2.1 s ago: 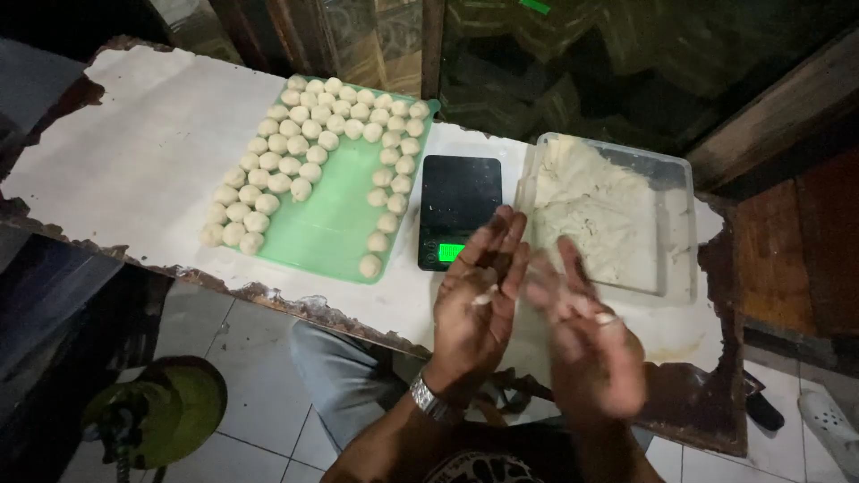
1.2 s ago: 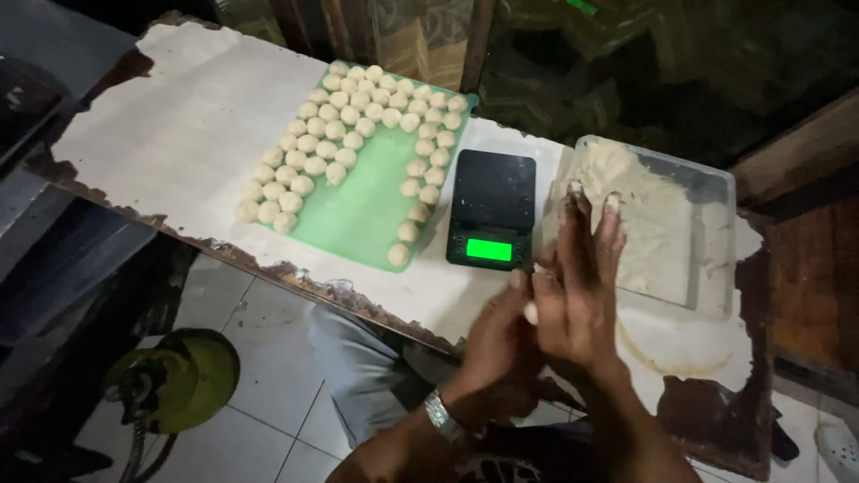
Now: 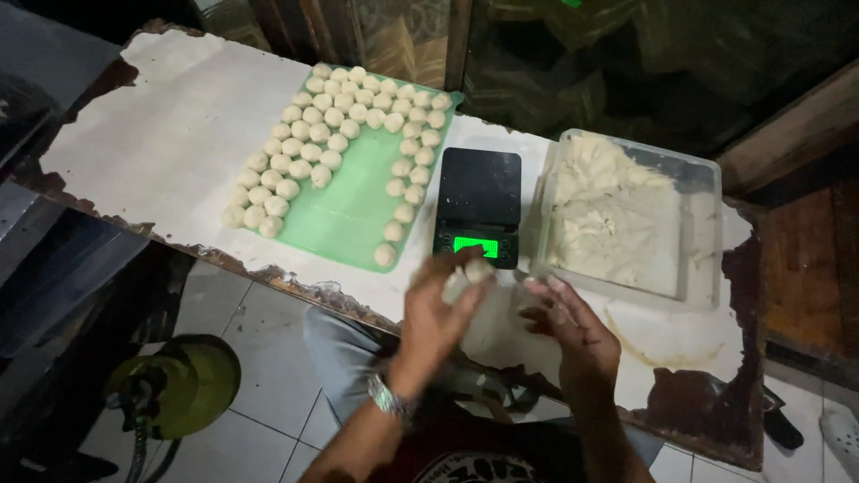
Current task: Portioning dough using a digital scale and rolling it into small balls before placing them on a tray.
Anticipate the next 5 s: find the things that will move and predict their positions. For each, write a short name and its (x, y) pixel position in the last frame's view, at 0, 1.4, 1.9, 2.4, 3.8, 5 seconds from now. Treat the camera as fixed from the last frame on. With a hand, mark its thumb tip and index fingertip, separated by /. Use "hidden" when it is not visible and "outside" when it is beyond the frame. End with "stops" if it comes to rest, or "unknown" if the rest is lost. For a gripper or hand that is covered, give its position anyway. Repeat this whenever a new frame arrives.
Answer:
small dough ball: (476, 271) (481, 181) stops
left hand: (490, 281)/(482, 254) (481, 177)/(482, 175) (482, 173)/(485, 158) (489, 291)/(494, 287) (573, 339)/(581, 308) (583, 239)/(576, 253)
right hand: (551, 310)/(552, 281) (560, 309)/(548, 298) (561, 309)/(550, 297) (558, 315)/(555, 307) (584, 315)/(576, 311) (607, 242)/(607, 221)

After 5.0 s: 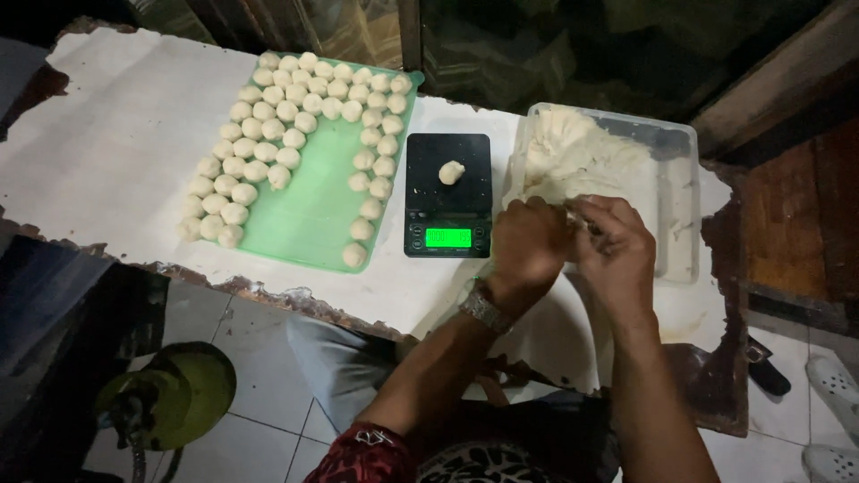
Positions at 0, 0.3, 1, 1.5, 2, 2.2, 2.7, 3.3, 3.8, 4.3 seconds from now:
small dough ball: (451, 172) (451, 172) (451, 172) (451, 172) (451, 172) (451, 172) (451, 172) (471, 196) (522, 301) (574, 292)
left hand: (555, 226)/(548, 241) (561, 223)/(556, 233) (454, 162)/(452, 152) (441, 186)/(454, 159) (506, 343)/(505, 334) (501, 330)/(513, 316) (469, 227)/(438, 198) (470, 202)/(458, 183) (518, 319)/(520, 299) (577, 304)/(567, 292)
right hand: (577, 230)/(575, 208) (558, 245)/(560, 218) (568, 229)/(572, 221) (571, 227)/(573, 222) (582, 221)/(583, 208) (585, 221)/(587, 209) (592, 216)/(586, 211) (591, 246)/(599, 229) (526, 314)/(523, 301) (572, 303)/(570, 299)

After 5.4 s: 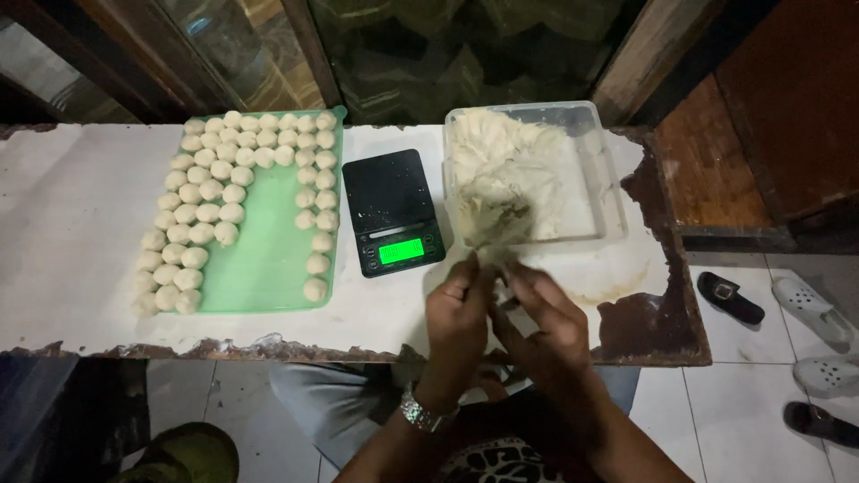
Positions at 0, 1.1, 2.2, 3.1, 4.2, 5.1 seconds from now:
small dough ball: (489, 267) (487, 339) (489, 326) (459, 340) hidden hidden
left hand: (488, 270)/(498, 265) (491, 343)/(473, 326) (479, 341)/(471, 326) (460, 357)/(456, 325) (422, 353)/(469, 330) (452, 336)/(413, 352)
right hand: (494, 299)/(497, 276) (503, 350)/(506, 331) (505, 340)/(514, 294) (474, 348)/(475, 316) (435, 353)/(424, 325) (463, 321)/(470, 277)

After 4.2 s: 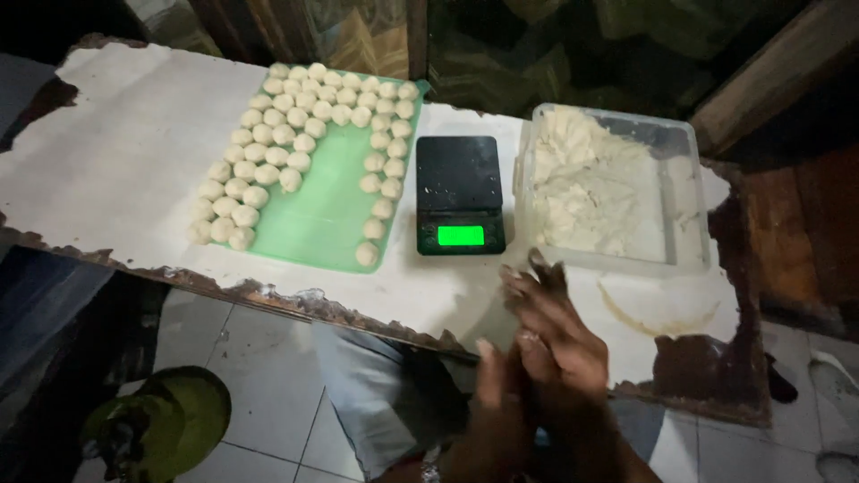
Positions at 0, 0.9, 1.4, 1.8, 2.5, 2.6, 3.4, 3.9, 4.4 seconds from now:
small dough ball: hidden hidden hidden (510, 341) (282, 214) (281, 205) (291, 189) stops
left hand: (481, 338)/(534, 325) (515, 327)/(473, 334) (495, 342)/(500, 327) (531, 351)/(525, 332) (300, 218)/(282, 198) (297, 210)/(281, 190) (435, 229)/(434, 237) (618, 243)/(603, 223) (620, 238)/(600, 235)
right hand: (515, 335)/(508, 303) (521, 317)/(539, 273) (464, 336)/(464, 290) (551, 314)/(548, 246) (594, 311)/(590, 288) (596, 310)/(591, 284) (574, 301)/(579, 299) (630, 209)/(636, 173) (624, 208)/(630, 185)

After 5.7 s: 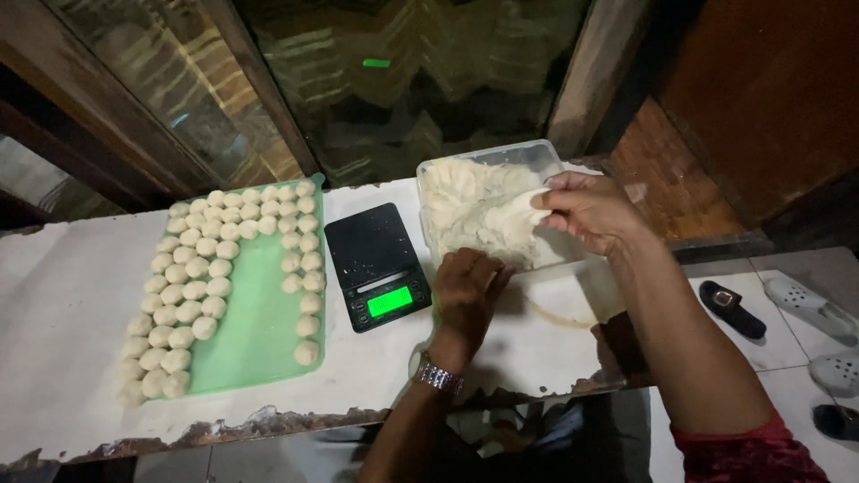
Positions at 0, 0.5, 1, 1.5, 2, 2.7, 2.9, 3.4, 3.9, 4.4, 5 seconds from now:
small dough ball: (536, 205) (552, 190) (552, 191) (540, 215) (537, 224) (488, 285) (469, 308) (461, 324) (451, 334) (441, 327) hidden
left hand: (514, 264)/(496, 270) (515, 263)/(497, 267) (511, 267)/(496, 267) (513, 266)/(496, 272) (516, 267)/(497, 270) (450, 264)/(472, 246) (448, 285)/(466, 269) (448, 294)/(450, 279) (477, 323)/(480, 318) (426, 307)/(448, 305) (407, 352)/(438, 301)
right hand: (532, 201)/(549, 190) (558, 182)/(567, 173) (555, 183)/(567, 161) (536, 230)/(536, 214) (533, 217)/(531, 208) (476, 331)/(461, 286) (481, 310)/(497, 262) (513, 356)/(526, 264) (504, 367)/(547, 273) (520, 352)/(531, 298) (411, 393)/(405, 328)

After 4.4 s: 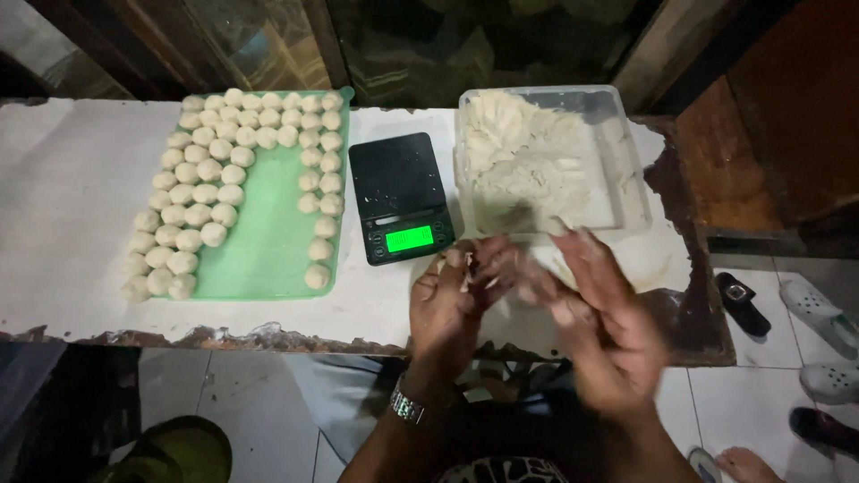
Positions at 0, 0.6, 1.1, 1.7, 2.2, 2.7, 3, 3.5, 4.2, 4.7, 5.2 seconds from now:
small dough ball: (468, 272) hidden hidden (487, 313) (475, 290) (391, 180) (390, 188) stops
left hand: (457, 249)/(482, 250) (431, 292)/(472, 244) (524, 324)/(515, 276) (490, 330)/(455, 235) (460, 313)/(471, 283) (390, 187)/(392, 158) (403, 230)/(409, 231) (510, 323)/(506, 318) (511, 321)/(501, 322) (529, 202)/(527, 191) (527, 198)/(530, 201)
right hand: (562, 313)/(597, 256) (431, 336)/(435, 267) (502, 287)/(526, 220) (481, 320)/(479, 270) (531, 296)/(507, 272) (526, 296)/(511, 278) (535, 293)/(523, 278) (530, 294)/(530, 295) (529, 293)/(528, 289) (531, 289)/(526, 294) (536, 287)/(531, 290)

